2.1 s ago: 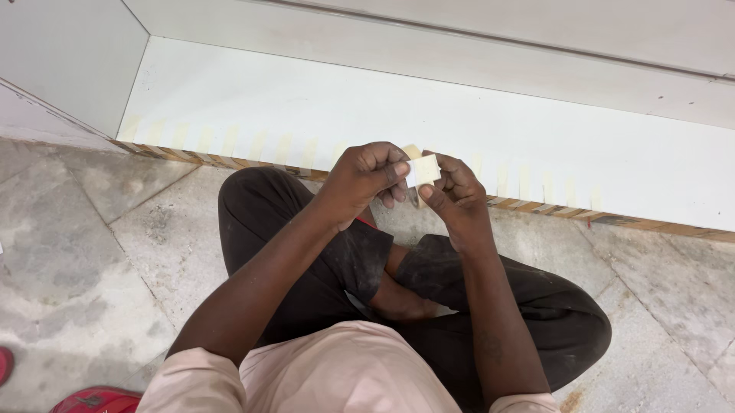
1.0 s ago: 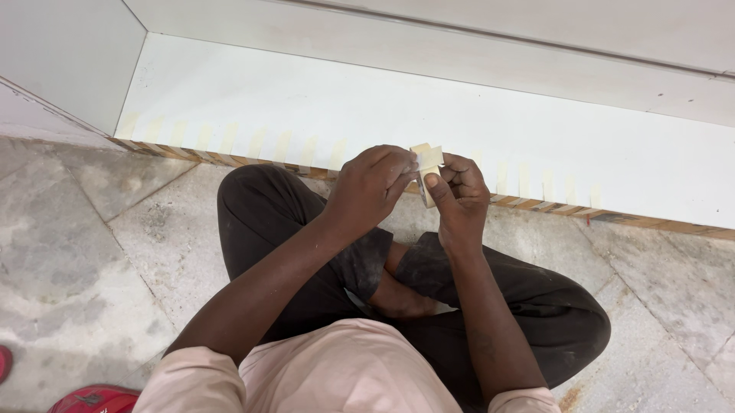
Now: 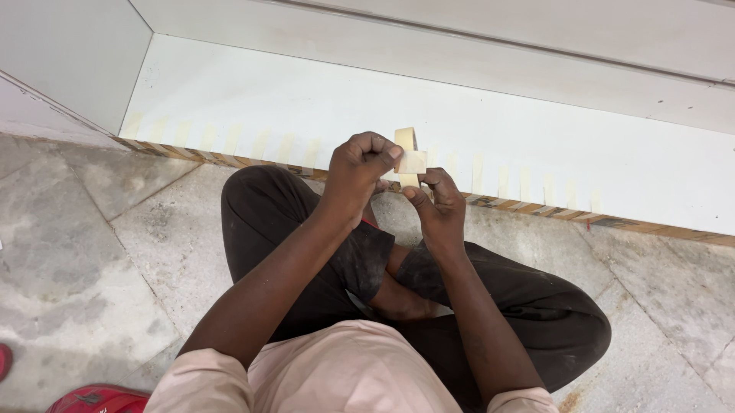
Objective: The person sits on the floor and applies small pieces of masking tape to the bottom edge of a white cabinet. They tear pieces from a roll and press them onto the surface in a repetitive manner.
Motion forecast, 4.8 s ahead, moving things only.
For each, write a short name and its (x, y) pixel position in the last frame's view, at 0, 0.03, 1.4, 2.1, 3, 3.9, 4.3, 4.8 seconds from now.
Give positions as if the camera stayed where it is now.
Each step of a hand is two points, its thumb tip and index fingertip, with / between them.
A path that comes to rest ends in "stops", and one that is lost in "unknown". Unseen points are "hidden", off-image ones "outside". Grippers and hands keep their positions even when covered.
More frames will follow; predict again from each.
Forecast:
roll of masking tape: (408, 158) (408, 158) (429, 161) (435, 171) (445, 169) (432, 160) (431, 169) (427, 165)
small cream masking tape piece: (411, 162) (411, 162) hidden (394, 169) (427, 165) (436, 153) (435, 155) (423, 163)
left hand: (398, 149)/(395, 157) (400, 149)/(396, 156) (403, 163)/(404, 140) (383, 163)/(390, 155) (413, 159)/(416, 156) (422, 151)/(426, 143) (422, 156)/(425, 149) (413, 163)/(411, 155)
right hand: (404, 189)/(407, 178) (404, 189)/(407, 178) (409, 192)/(421, 177) (435, 198)/(438, 182) (462, 159)/(496, 140) (439, 172)/(419, 169) (440, 169)/(421, 171) (429, 175)/(414, 178)

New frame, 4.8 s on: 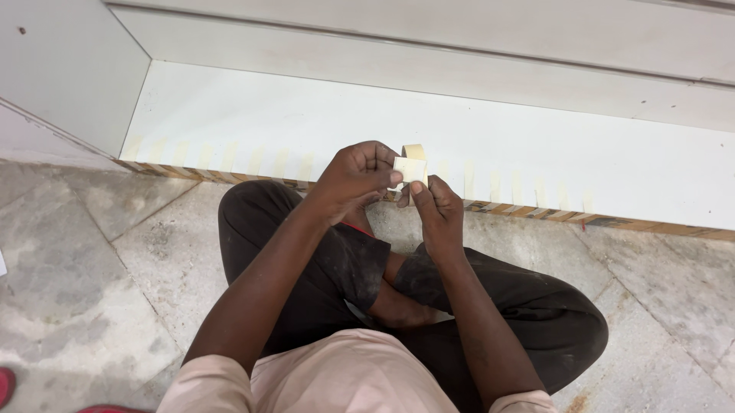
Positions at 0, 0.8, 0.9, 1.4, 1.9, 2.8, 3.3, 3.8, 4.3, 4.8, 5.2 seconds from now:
roll of masking tape: (413, 173) (399, 187) (397, 188) (438, 164) (440, 171) (406, 204) (391, 231) (394, 232) (483, 232) (463, 241) (451, 173)
small cream masking tape piece: (410, 172) (398, 147) (395, 148) (406, 177) (420, 201) (383, 205) (379, 207) (398, 211) (374, 157) (366, 160) (304, 158)
left hand: (400, 172)/(398, 165) (389, 150)/(385, 147) (386, 149)/(382, 147) (403, 178)/(397, 174) (411, 203)/(409, 198) (376, 215)/(383, 195) (366, 209)/(373, 199) (386, 224)/(389, 206) (383, 162)/(376, 150) (374, 163)/(366, 155) (311, 161)/(302, 151)
right hand: (416, 183)/(402, 187) (406, 183)/(396, 182) (406, 189)/(414, 175) (480, 152)/(467, 122) (465, 143)/(451, 126) (389, 214)/(386, 198) (384, 216)/(380, 209) (403, 204)/(394, 197) (485, 220)/(486, 221) (470, 230)/(461, 230) (473, 147)/(460, 158)

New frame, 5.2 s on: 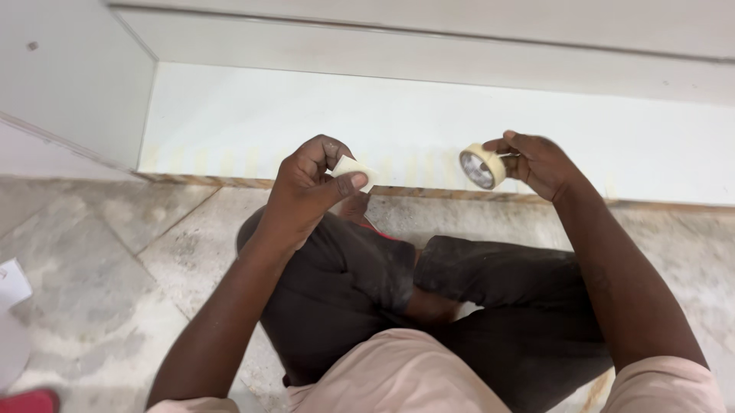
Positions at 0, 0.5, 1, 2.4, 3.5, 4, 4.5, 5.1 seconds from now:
roll of masking tape: (482, 166) (476, 142) stops
small cream masking tape piece: (355, 173) (359, 179) (237, 217) (164, 192) (161, 185) stops
left hand: (364, 177)/(351, 165) (369, 182)/(354, 179) (247, 219)/(225, 208) (177, 200)/(149, 192) (175, 191)/(149, 185) (177, 190)/(152, 185) stops
right hand: (507, 139)/(491, 150) (396, 153)/(391, 152) (254, 211)/(254, 208) (172, 190)/(175, 185) (180, 194)/(165, 175) (197, 196)/(183, 178) (200, 200)/(186, 182) (197, 199)/(178, 182)

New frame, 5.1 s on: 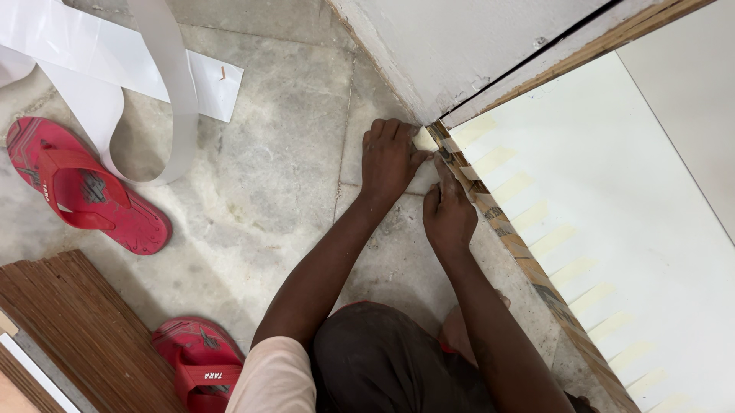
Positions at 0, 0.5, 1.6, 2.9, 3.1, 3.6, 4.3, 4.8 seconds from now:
left hand: (429, 156)/(415, 133) (420, 153)/(415, 132) (420, 152)/(416, 132) (409, 151)/(416, 134) (410, 149)/(417, 132) (413, 150)/(409, 121) (411, 184)/(407, 146) (411, 179)/(409, 144)
right hand: (435, 187)/(441, 157) (430, 186)/(429, 139) stops

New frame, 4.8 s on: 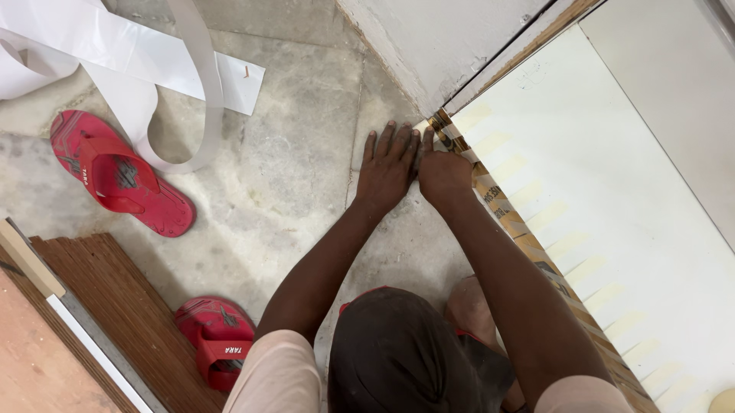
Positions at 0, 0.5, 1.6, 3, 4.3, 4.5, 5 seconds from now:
left hand: (417, 164)/(414, 132) (419, 167)/(415, 133) (413, 163)/(414, 132) (428, 134)/(417, 121) (442, 146)/(428, 123) stops
right hand: (429, 171)/(433, 127) (425, 173)/(434, 139) (430, 169)/(431, 136) (444, 198)/(455, 167) stops

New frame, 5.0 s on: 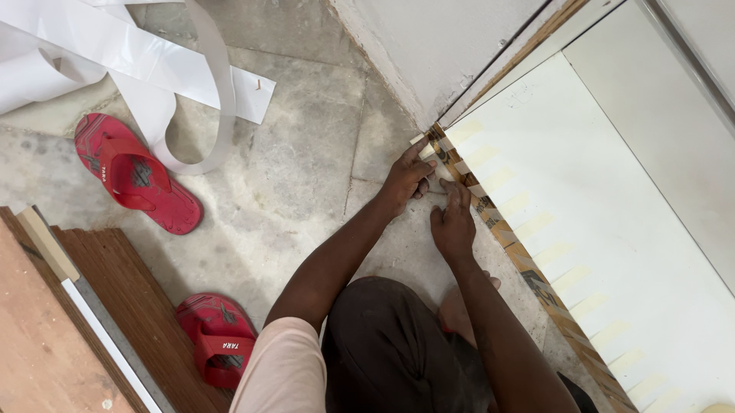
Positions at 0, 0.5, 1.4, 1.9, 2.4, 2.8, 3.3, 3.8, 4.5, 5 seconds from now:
left hand: (435, 163)/(427, 142) (406, 156)/(414, 134) (418, 173)/(428, 151) (422, 173)/(434, 153) (417, 179)/(409, 144) (413, 165)/(411, 138) (418, 161)/(420, 135) (449, 161)/(435, 134) (443, 157)/(428, 134) (436, 146)/(435, 131)
right hand: (437, 210)/(445, 182) (438, 209)/(445, 182) (437, 209)/(443, 183) (438, 209)/(440, 183) (437, 208)/(440, 183) (440, 209)/(442, 185) (437, 209)/(440, 185) (457, 261)/(458, 239) (453, 255)/(454, 237) (454, 254)/(455, 239)

